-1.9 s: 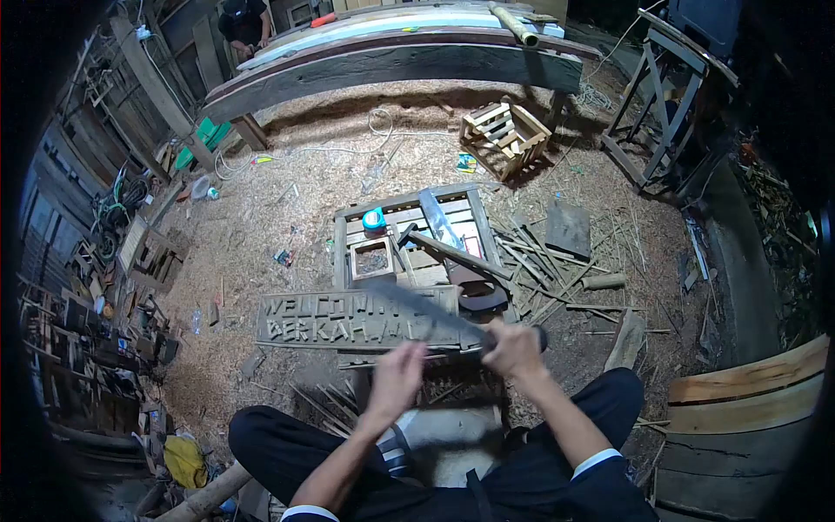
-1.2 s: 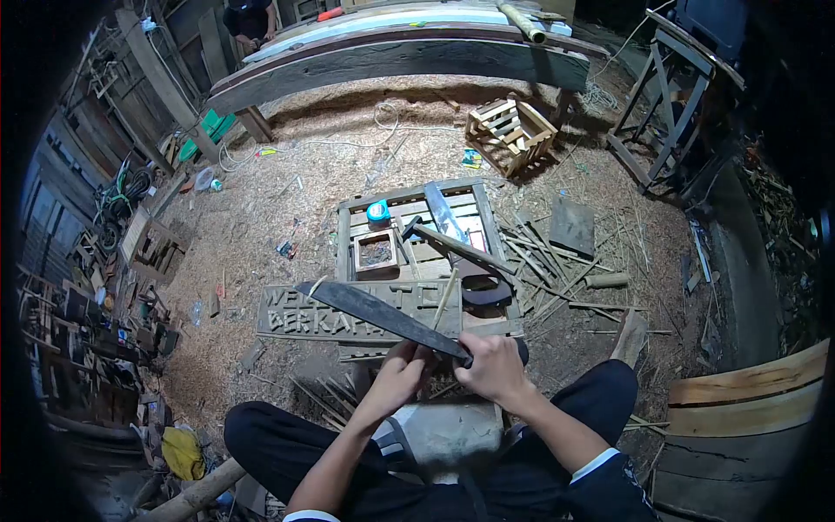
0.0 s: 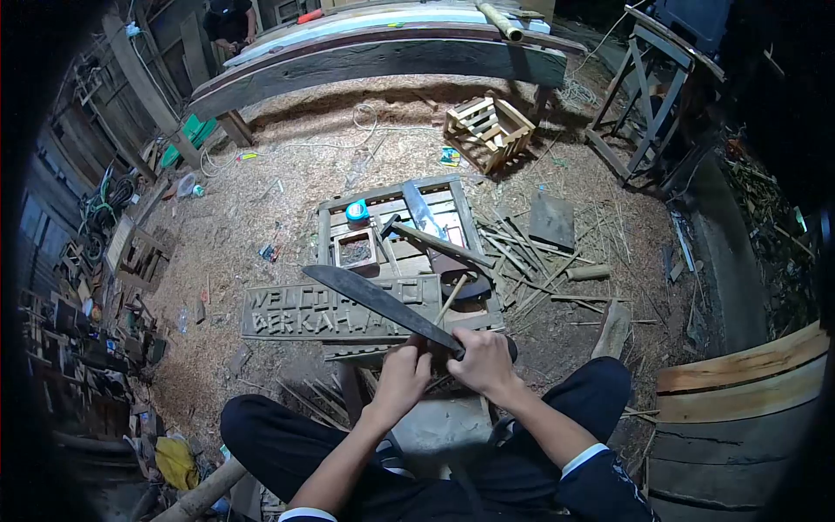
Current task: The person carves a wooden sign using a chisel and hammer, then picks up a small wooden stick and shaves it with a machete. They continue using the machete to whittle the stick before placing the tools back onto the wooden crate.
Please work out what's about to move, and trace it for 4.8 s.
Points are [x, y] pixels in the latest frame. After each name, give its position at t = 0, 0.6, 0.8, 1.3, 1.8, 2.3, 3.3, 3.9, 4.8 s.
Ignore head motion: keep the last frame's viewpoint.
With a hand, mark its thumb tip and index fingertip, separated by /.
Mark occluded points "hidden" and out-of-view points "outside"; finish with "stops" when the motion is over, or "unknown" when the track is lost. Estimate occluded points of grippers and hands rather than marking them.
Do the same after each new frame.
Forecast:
machete: [402, 315] [484, 277] [463, 253] [414, 315] [426, 304] [431, 306] [444, 297] [468, 288] [468, 279]
thin wooden stick: [446, 305] [419, 318] [417, 306] [444, 306] [451, 302] [454, 307] [453, 313] [439, 312] [455, 327]
left hand: [423, 351]/[424, 343] [403, 344]/[401, 340] [406, 329]/[405, 335] [423, 348]/[426, 343] [434, 334]/[427, 345] [437, 334]/[432, 344] [439, 338]/[438, 350] [428, 328]/[429, 351] [442, 346]/[436, 352]
right hand: [449, 351]/[458, 341] [503, 299]/[511, 296] [499, 318]/[500, 306] [458, 339]/[462, 326] [464, 332]/[469, 322] [476, 336]/[477, 330] [477, 337]/[483, 325] [497, 327]/[501, 321] [491, 328]/[496, 318]

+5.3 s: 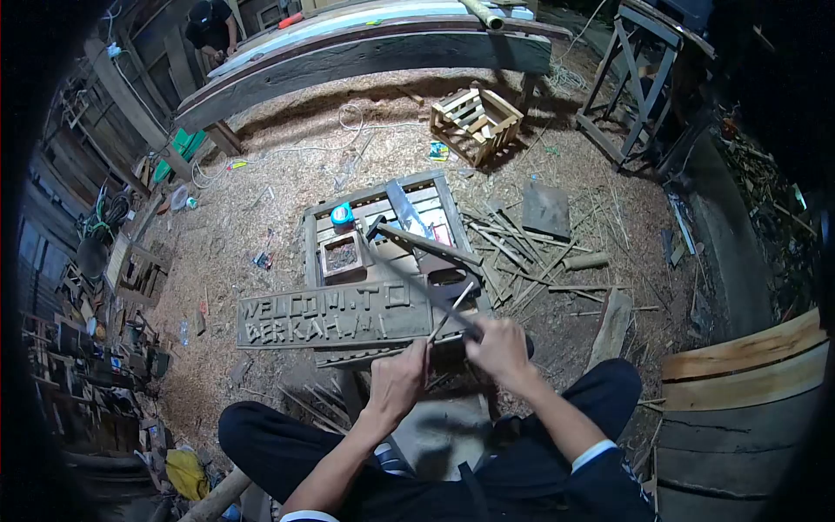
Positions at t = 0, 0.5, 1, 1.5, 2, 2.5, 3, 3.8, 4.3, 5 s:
machete: [437, 298] [435, 308] [412, 326] [419, 309] [404, 320] [406, 328] [431, 301] [432, 297] [442, 269] [468, 264]
thin wooden stick: [447, 316] [447, 320] [443, 309] [440, 301] [438, 302] [440, 306] [448, 314] [443, 314] [431, 326] [443, 328]
left hand: [430, 348]/[420, 353] [427, 351]/[418, 354] [425, 340]/[419, 343] [424, 337]/[423, 341] [421, 337]/[425, 354] [421, 333]/[428, 349] [432, 339]/[431, 356] [422, 341]/[427, 360] [420, 340]/[427, 359] [413, 342]/[409, 353]
right hand: [466, 338]/[475, 327] [463, 341]/[467, 326] [456, 359]/[462, 347] [456, 345]/[463, 336] [457, 355]/[454, 340] [448, 361]/[453, 347] [463, 340]/[465, 329] [465, 338]/[469, 327] [467, 329]/[470, 321] [485, 312]/[490, 289]

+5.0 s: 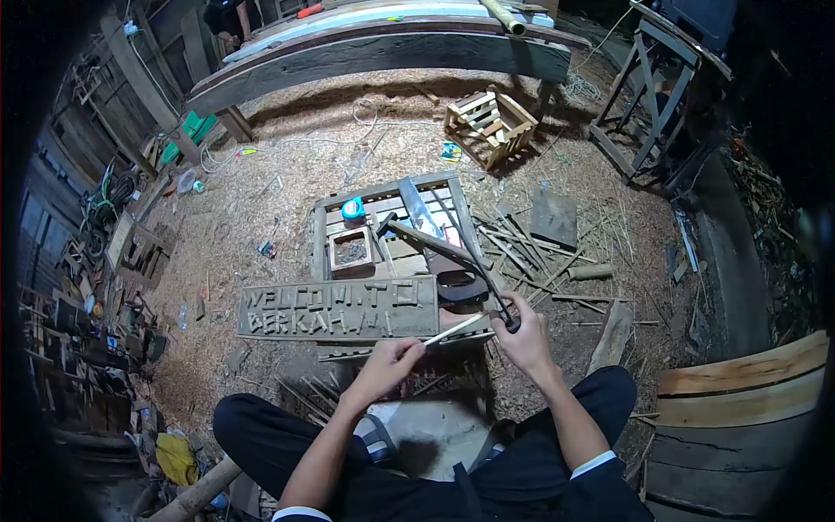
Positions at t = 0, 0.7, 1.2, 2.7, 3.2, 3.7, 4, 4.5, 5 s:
machete: [480, 268] [449, 273] [415, 312] [422, 334] [455, 278] [409, 314] [495, 265] [451, 263] [499, 258]
thin wooden stick: [451, 330] [451, 327] [452, 312] [451, 324] [413, 318] [442, 316] [424, 335] [439, 338] [423, 306]
left hand: [421, 342]/[415, 353] [438, 336]/[433, 340] [435, 338]/[431, 348] [428, 362]/[425, 359] [406, 334]/[408, 337] [424, 345]/[423, 344] [415, 349]/[416, 351] [430, 343]/[425, 341] [443, 330]/[433, 322]
right hand: [494, 317]/[500, 294] [469, 325]/[479, 305] [458, 348]/[466, 332] [467, 347]/[477, 345] [482, 329]/[488, 325] [451, 342]/[458, 335] [506, 312]/[509, 305] [465, 327]/[469, 319] [467, 329]/[465, 339]

